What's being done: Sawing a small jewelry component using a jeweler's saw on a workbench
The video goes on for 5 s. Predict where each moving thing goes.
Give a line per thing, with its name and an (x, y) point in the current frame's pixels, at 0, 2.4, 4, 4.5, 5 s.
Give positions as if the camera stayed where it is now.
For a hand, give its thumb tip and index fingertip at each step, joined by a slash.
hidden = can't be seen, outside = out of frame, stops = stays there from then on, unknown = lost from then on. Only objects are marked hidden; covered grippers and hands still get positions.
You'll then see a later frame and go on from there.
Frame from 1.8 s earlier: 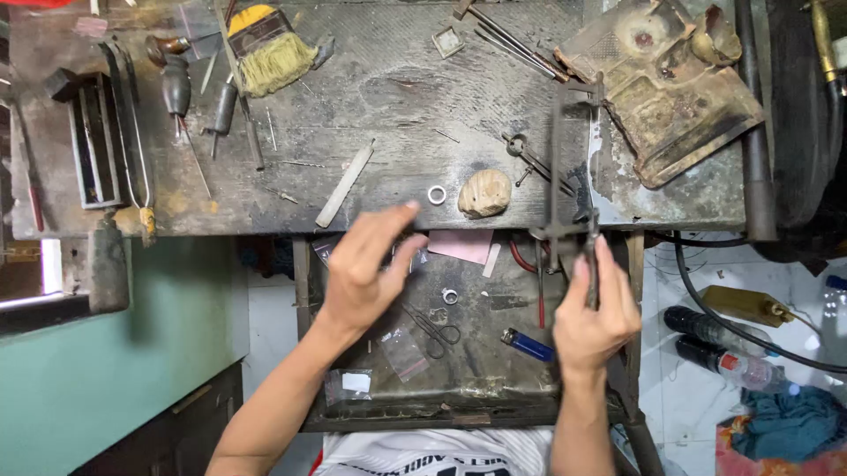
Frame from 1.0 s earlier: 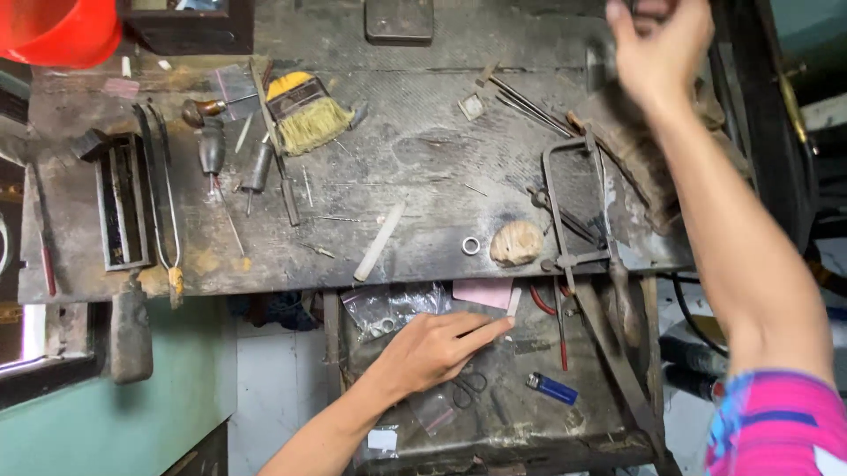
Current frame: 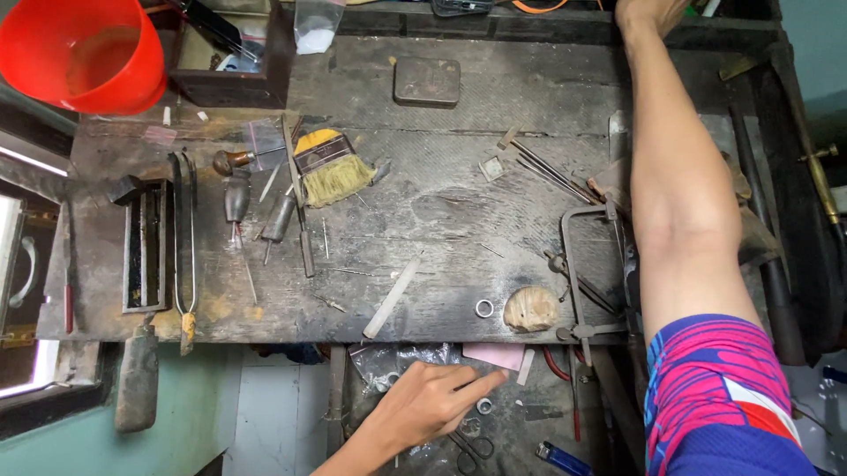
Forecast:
left hand: (468, 382)/(500, 372) (480, 381)/(497, 366) (476, 380)/(492, 366) (478, 378)/(490, 365) (495, 393)/(470, 393)
right hand: (553, 2)/outside outside unknown

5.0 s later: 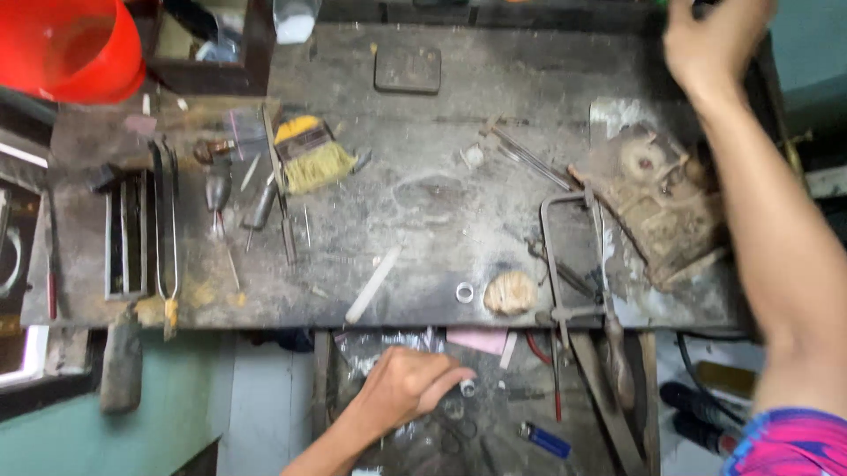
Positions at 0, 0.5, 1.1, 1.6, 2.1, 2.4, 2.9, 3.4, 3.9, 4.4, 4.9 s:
jeweler's saw: (577, 291) (577, 291) (545, 369) (523, 388) (544, 377) (584, 356) (534, 339) (499, 322) (491, 317) (496, 334) (501, 315)
white wax candle: (372, 286) (372, 286) (503, 400) (484, 404) (399, 284) (303, 254) stops
silver ring: (464, 292) (464, 292) (464, 292) (464, 292) (464, 292) (464, 292) (477, 290) stops
left hand: (471, 376)/(447, 376) (389, 316)/(368, 294) (483, 438)/(494, 420) (486, 416)/(496, 406) (402, 320)/(400, 307) (470, 320)/(471, 288) (496, 307)/(487, 297) (486, 305)/(483, 300) (481, 300)/(481, 300) stops
right hand: outside (601, 380)/(635, 337) (553, 475)/(553, 443) (528, 471)/(529, 448) (539, 471)/(541, 442) (564, 452)/(589, 407) (535, 431)/(535, 422) (513, 396)/(520, 374) (503, 389)/(507, 372) (508, 411)/(513, 387) (506, 389)/(508, 364)

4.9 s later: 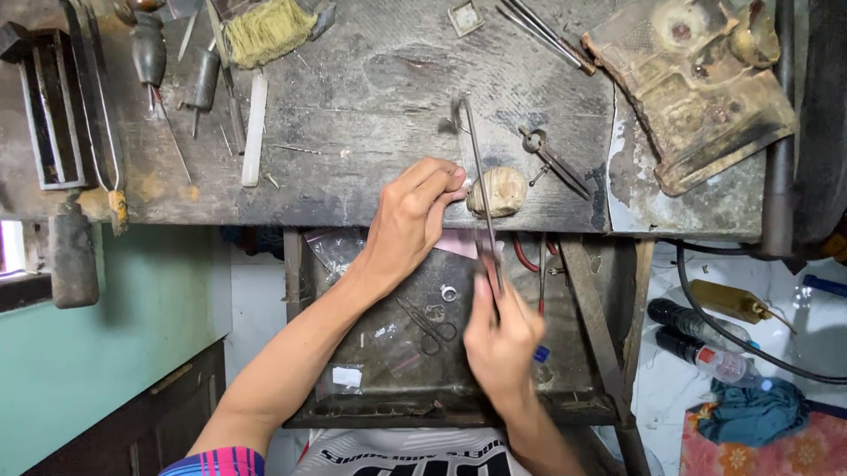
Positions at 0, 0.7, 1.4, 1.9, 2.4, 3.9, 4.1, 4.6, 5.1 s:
jeweler's saw: (486, 212) (487, 198) (496, 197) (492, 205) (487, 215) (495, 232) (489, 185) (495, 234) (492, 216)
right hand: (481, 284)/(485, 260) (484, 280)/(485, 256) (485, 279)/(487, 251) (482, 288)/(490, 259) (483, 300)/(490, 270) (487, 308)/(495, 279) (482, 280)/(485, 251) (485, 311)/(493, 284) (485, 304)/(492, 274)

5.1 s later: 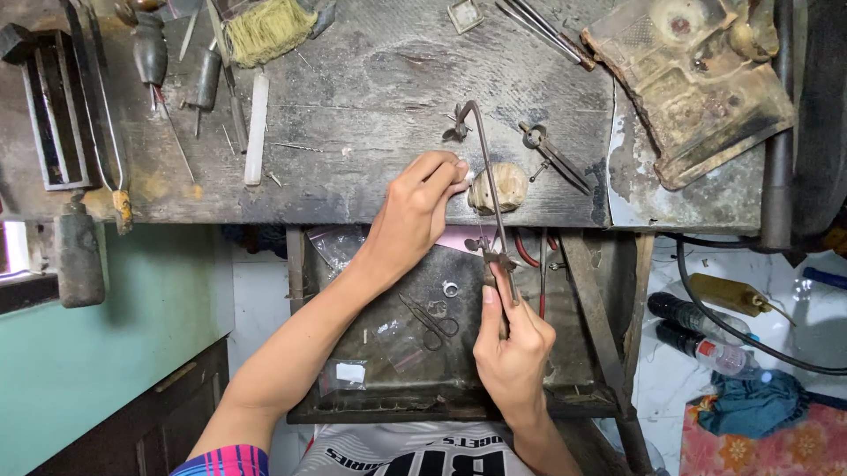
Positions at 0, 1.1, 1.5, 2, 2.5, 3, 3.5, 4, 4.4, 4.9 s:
jeweler's saw: (494, 212) (491, 221) (494, 227) (493, 211) (492, 211) (485, 185) (496, 222) (492, 194) (486, 163) (496, 225)
right hand: (488, 298)/(494, 269) (483, 296)/(490, 267) (485, 303)/(492, 276) (486, 300)/(492, 272) (483, 284)/(488, 257) (479, 274)/(485, 249) (489, 304)/(496, 276) (486, 279)/(488, 252) (479, 266)/(483, 237) (483, 296)/(490, 268)

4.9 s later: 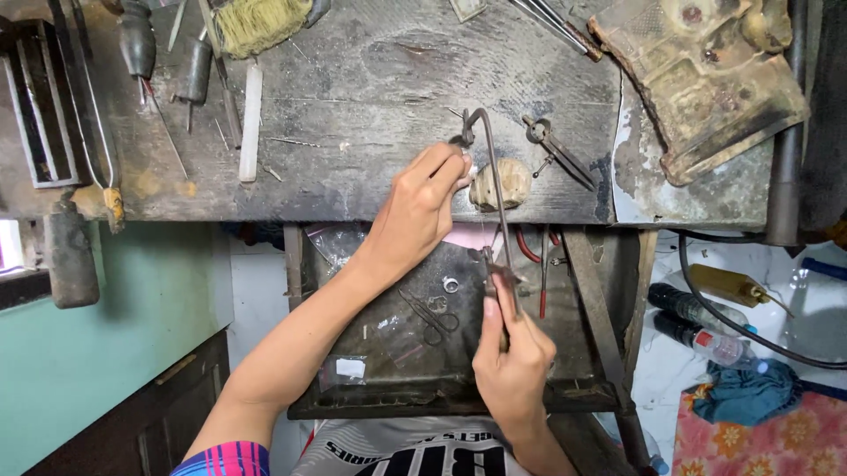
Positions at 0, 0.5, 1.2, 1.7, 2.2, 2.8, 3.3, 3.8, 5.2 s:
jeweler's saw: (500, 222) (490, 164) (493, 185) (494, 193) (493, 220) (488, 195) (491, 178) (498, 223) (531, 207)
left hand: (458, 169)/(459, 182) (469, 171)/(462, 185) (455, 173)/(462, 181) (463, 171)/(462, 180) (468, 171)/(464, 185) (466, 172)/(463, 185) (456, 170)/(460, 184) (459, 172)/(458, 187) (464, 176)/(472, 156)
right hand: (486, 296)/(493, 267) (486, 265)/(484, 234) (479, 275)/(487, 247) (485, 283)/(490, 255) (485, 292)/(485, 265) (483, 279)/(484, 256) (481, 270)/(489, 243) (484, 298)/(492, 272) (516, 275)/(517, 253)

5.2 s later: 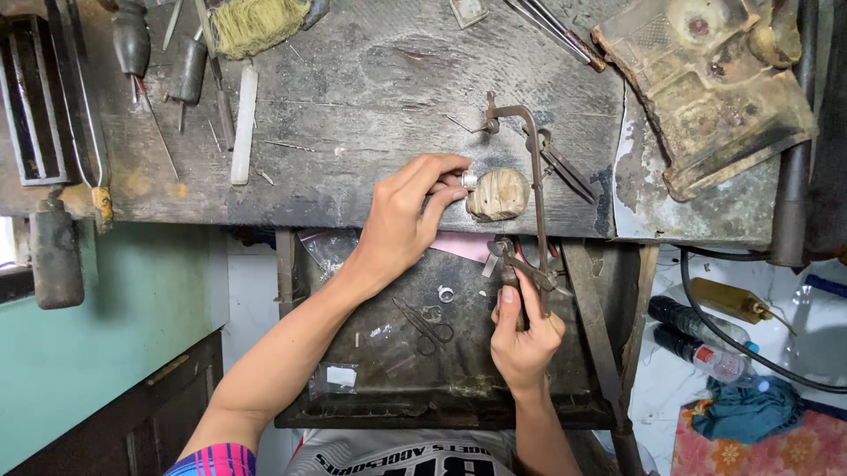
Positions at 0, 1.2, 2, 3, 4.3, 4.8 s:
jeweler's saw: (529, 218) (499, 205) (482, 193) (482, 212) (483, 218) (476, 174)
left hand: (461, 185)/(469, 164) (463, 186)/(467, 169) (460, 184)/(459, 184) (460, 184)/(463, 184) (466, 182)/(463, 197) (460, 180)/(458, 199)
right hand: (512, 288)/(514, 265) (491, 292)/(497, 266) (478, 281)/(482, 266) (474, 294)/(483, 271) (482, 296)/(485, 268) (475, 279)/(483, 249)

